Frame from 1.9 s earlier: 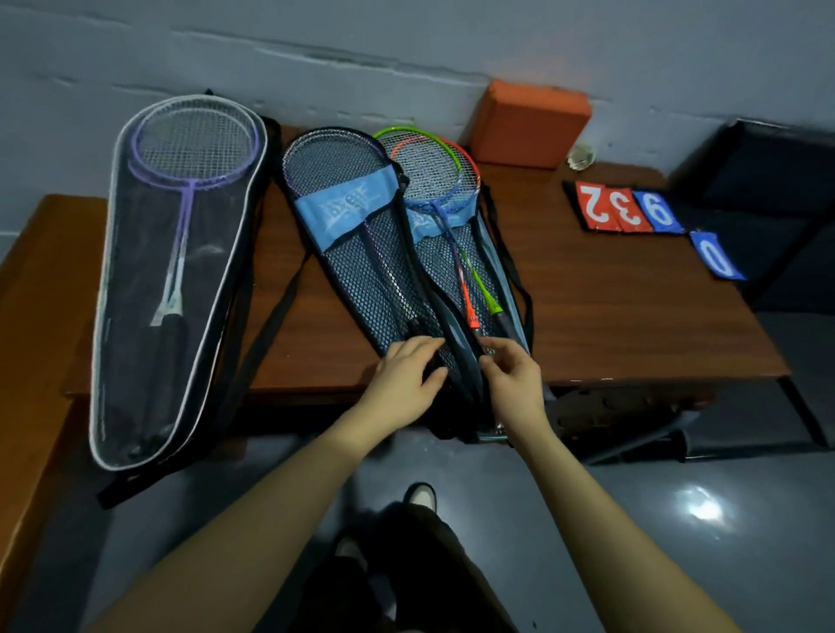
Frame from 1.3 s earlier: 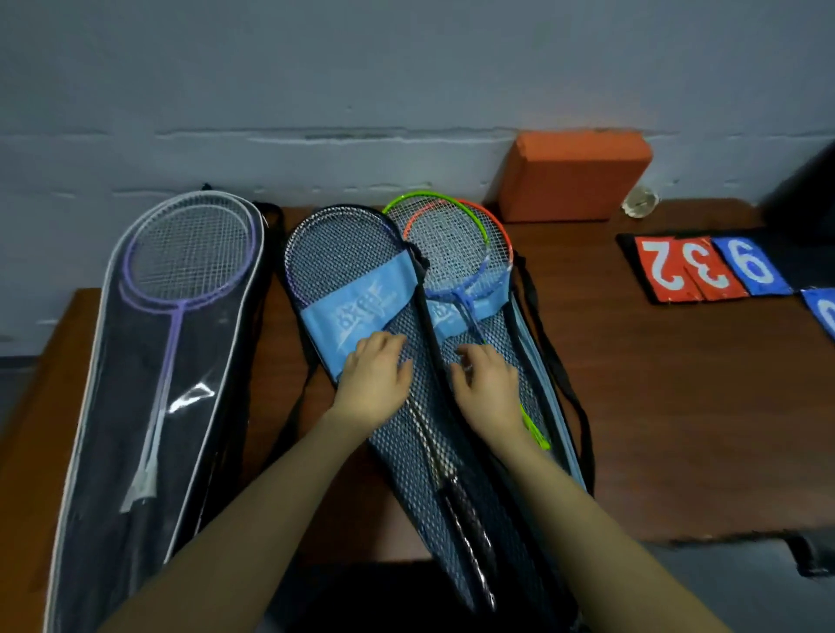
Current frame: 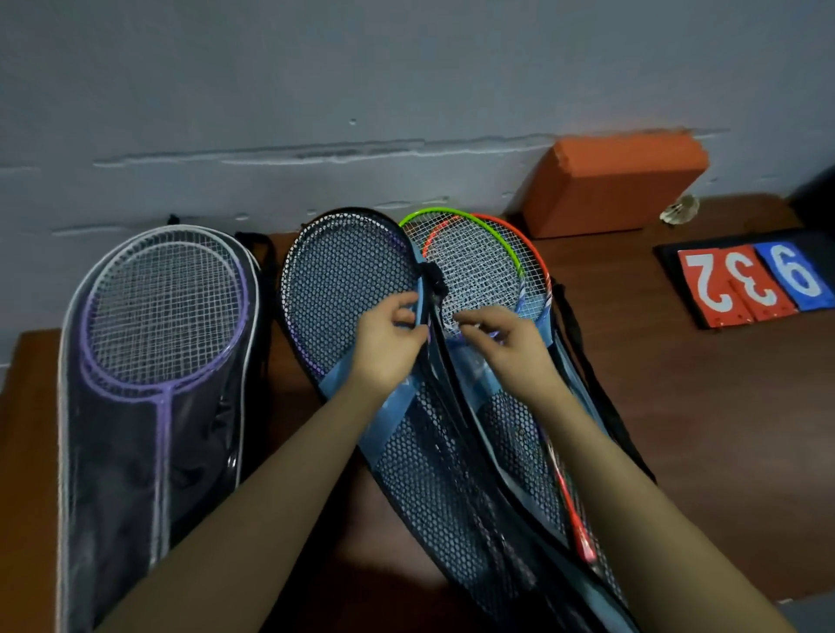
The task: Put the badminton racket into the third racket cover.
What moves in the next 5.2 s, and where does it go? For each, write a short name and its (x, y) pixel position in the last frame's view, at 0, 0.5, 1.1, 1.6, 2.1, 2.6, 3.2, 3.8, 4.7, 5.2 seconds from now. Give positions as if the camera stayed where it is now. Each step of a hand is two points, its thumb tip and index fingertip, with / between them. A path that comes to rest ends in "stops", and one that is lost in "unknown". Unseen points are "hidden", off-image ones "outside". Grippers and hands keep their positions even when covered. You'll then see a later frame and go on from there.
blue mesh racket cover with purple rackets: (417, 424) (418, 424) (419, 438) (427, 463) (458, 481) (463, 479) (492, 487) (494, 505) (485, 520) (455, 482)
left hand: (424, 324)/(420, 296) (417, 357)/(422, 319) (419, 346)/(412, 316) (442, 358)/(445, 317) (467, 395)/(473, 391) (509, 448)/(521, 421) (505, 431)/(498, 423) (588, 545)/(572, 530) (569, 539)/(550, 498) (525, 596)/(461, 562)
right hand: (463, 326)/(452, 316) (434, 321)/(440, 316) (452, 340)/(449, 346) (488, 415)/(484, 413) (519, 442)/(512, 441) (555, 479)/(547, 477) (631, 548)/(626, 551) (632, 582)/(621, 577) outside (581, 559)/(567, 509)

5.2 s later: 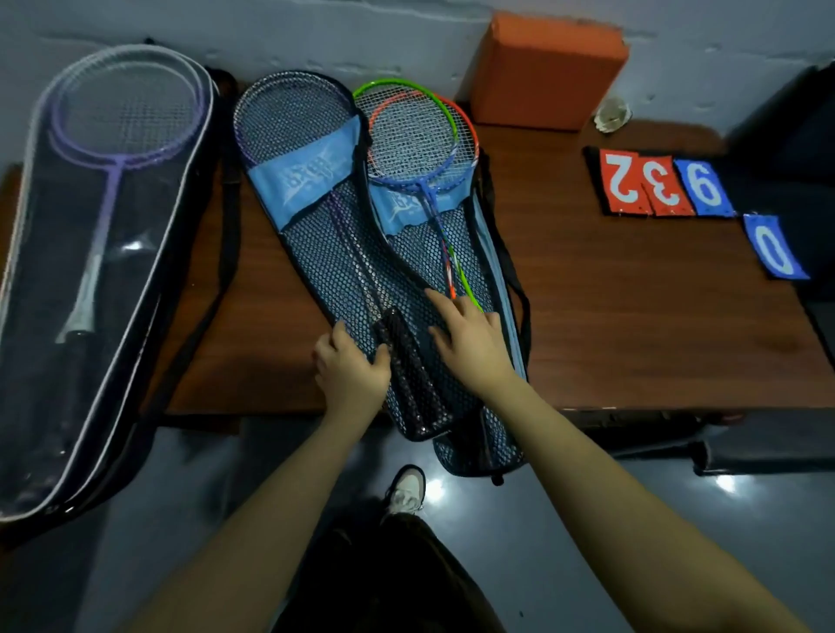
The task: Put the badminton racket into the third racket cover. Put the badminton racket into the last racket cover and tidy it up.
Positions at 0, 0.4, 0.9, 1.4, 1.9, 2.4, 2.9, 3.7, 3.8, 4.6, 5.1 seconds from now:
blue mesh racket cover with purple rackets: (339, 241) (342, 253) (345, 250) (287, 233) (106, 220) (63, 254) (72, 266) (92, 273) (97, 275) (94, 250) (94, 250)
left hand: (385, 346)/(341, 320) (374, 345)/(343, 302) (345, 301)/(319, 273) (237, 240)/(228, 200) outside outside outside (40, 275)/(4, 235) (47, 277)/(13, 238) (212, 223)/(217, 208) (411, 269)/(392, 256)
right hand: (434, 321)/(431, 284) (409, 332)/(395, 292) (411, 296)/(396, 265) (313, 250)/(304, 217) (106, 243)/(99, 207) (52, 247)/(54, 219) (62, 243)/(50, 211) (77, 255)/(108, 226) (78, 256)/(99, 227) (323, 256)/(330, 233) (459, 276)/(467, 271)

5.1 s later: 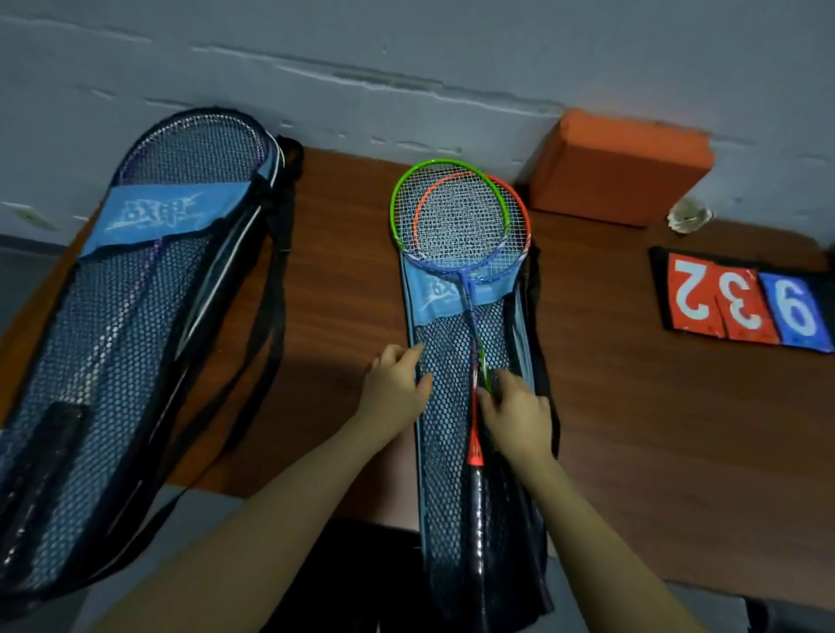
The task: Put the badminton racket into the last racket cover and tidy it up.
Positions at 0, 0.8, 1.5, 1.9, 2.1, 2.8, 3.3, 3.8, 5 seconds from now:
blue mesh racket cover: (463, 365) (460, 369) (460, 371) (462, 372) (462, 375) (471, 379) (502, 365) (511, 383) (508, 374)
pair of green and orange badminton rackets: (475, 339) (477, 338) (511, 331) (561, 350) (570, 353) (610, 337) (664, 391) (644, 411) (670, 392)
left hand: (431, 376)/(416, 352) (418, 374)/(411, 345) (437, 385)/(432, 364) (530, 368)/(505, 334) (531, 378)/(508, 337) (509, 344)/(505, 317) (546, 326)/(530, 298) (555, 348)/(538, 323) (551, 328)/(534, 303)
right hand: (483, 387)/(494, 380) (469, 380)/(490, 361) (511, 370)/(519, 342) (572, 393)/(576, 361) (586, 396)/(588, 365) (629, 397)/(640, 365) (691, 455)/(701, 425) (678, 464)/(668, 441) (686, 411)/(681, 390)

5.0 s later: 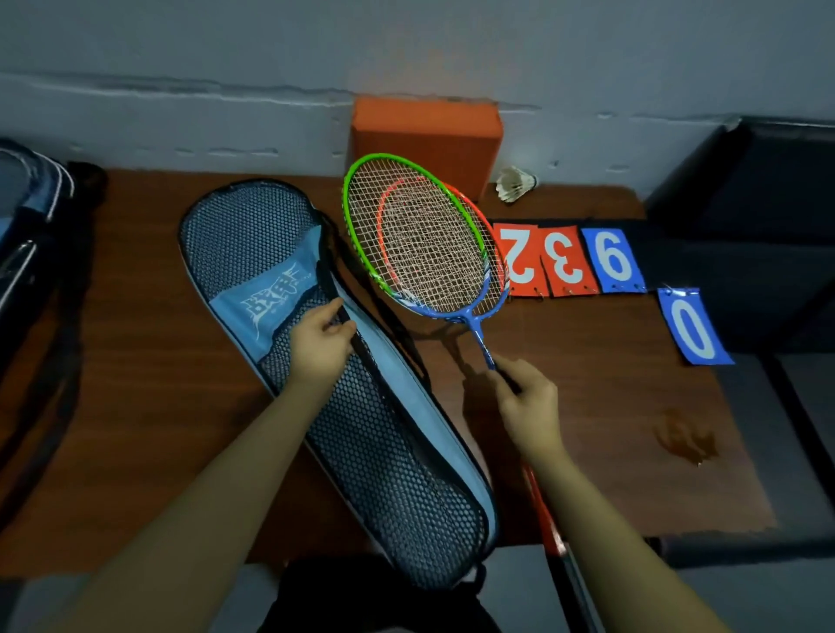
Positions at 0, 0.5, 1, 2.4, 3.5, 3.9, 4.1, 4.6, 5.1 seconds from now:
blue mesh racket cover: (337, 372) (334, 373) (324, 367) (316, 371) (235, 373) (249, 371) (255, 368) (262, 363) (255, 368)
pair of green and orange badminton rackets: (491, 359) (499, 397) (496, 417) (434, 424) (325, 427) (327, 430) (317, 417) (312, 388) (307, 397)
left hand: (352, 319)/(339, 296) (356, 318)/(336, 286) (358, 322)/(331, 286) (345, 336)/(330, 288) (261, 341)/(264, 297) (244, 360)/(251, 318) (277, 369)/(287, 328) (257, 372)/(267, 337) (295, 440)/(298, 397)
right hand: (492, 375)/(485, 356) (499, 409)/(489, 385) (490, 430)/(484, 408) (443, 438)/(428, 430) (328, 445)/(311, 429) (335, 449)/(321, 449) (320, 431)/(305, 432) (312, 397)/(306, 389) (333, 432)/(335, 405)

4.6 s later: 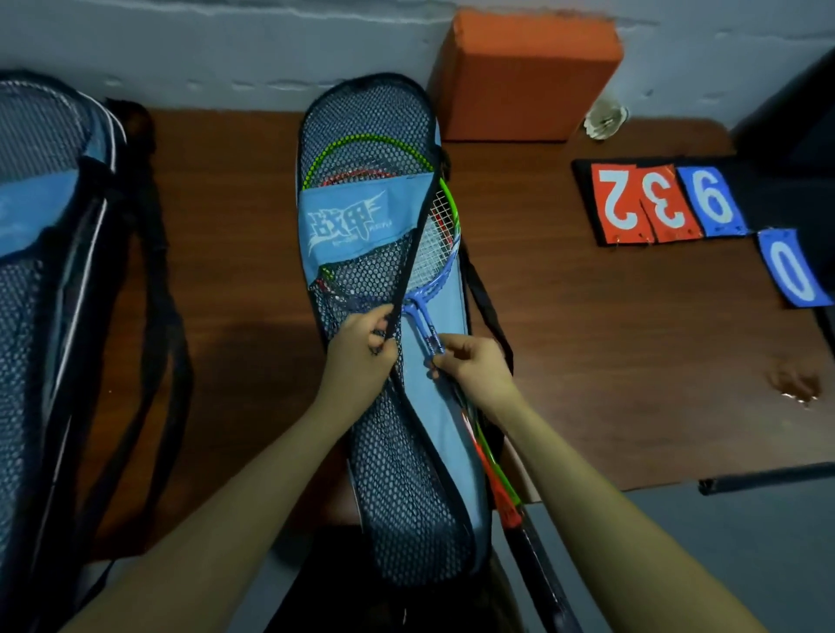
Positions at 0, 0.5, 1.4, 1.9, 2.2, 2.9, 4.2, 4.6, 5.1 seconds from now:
blue mesh racket cover: (391, 326) (387, 324) (373, 313) (379, 325) (382, 336) (371, 349) (374, 361) (379, 351) (406, 345)
pair of green and orange badminton rackets: (436, 350) (437, 351) (431, 343) (432, 349) (422, 322) (395, 319) (397, 309) (390, 317) (415, 318)
left hand: (388, 337)/(391, 299) (442, 404)/(434, 360) (461, 574)/(461, 528) (424, 607)/(435, 572) (440, 630)/(445, 603) outside outside outside (462, 621)/(468, 557)
right hand: (438, 358)/(428, 350) (474, 393)/(468, 367) outside/(550, 590) outside outside/(517, 604) outside/(447, 598) outside/(480, 624) outside (516, 603)/(516, 566)

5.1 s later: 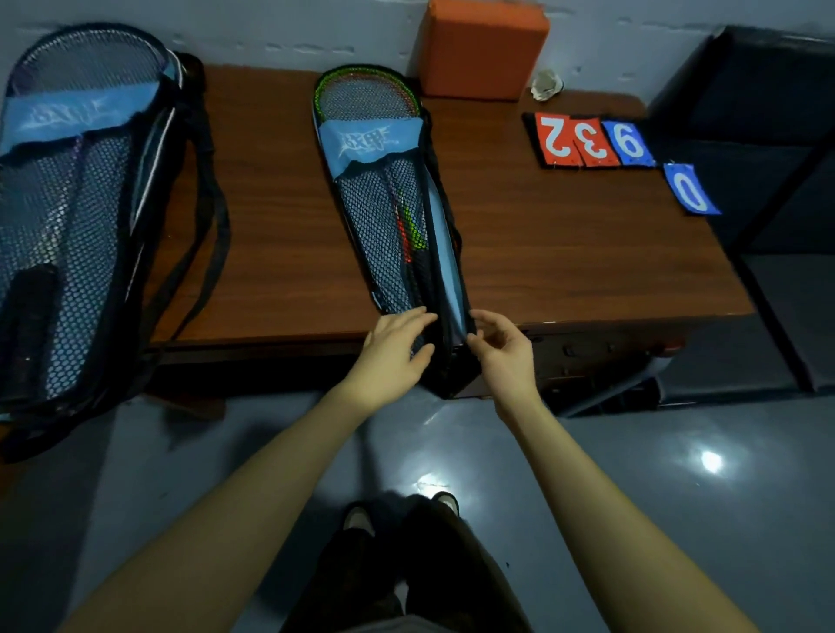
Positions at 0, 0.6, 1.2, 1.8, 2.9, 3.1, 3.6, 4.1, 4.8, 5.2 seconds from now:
blue mesh racket cover: (394, 215) (401, 228) (401, 228) (403, 216) (396, 203) (398, 205) (408, 234) (396, 224) (378, 224) (377, 212)
left hand: (431, 341)/(435, 307) (432, 205)/(428, 187) (420, 142)/(414, 139) (401, 116)/(401, 103) (385, 110)/(384, 93) (395, 103)/(395, 81) (429, 151)/(441, 145) (414, 133)/(411, 138) (438, 172)/(442, 173) (431, 165)/(428, 174)
right hand: (468, 335)/(469, 312) (463, 207)/(467, 201) (435, 168)/(431, 165) (424, 125)/(421, 123) (413, 98)/(411, 93) (422, 116)/(416, 115) (447, 156)/(441, 159) (445, 151)/(443, 166) (447, 174)/(449, 188) (494, 214)/(489, 219)

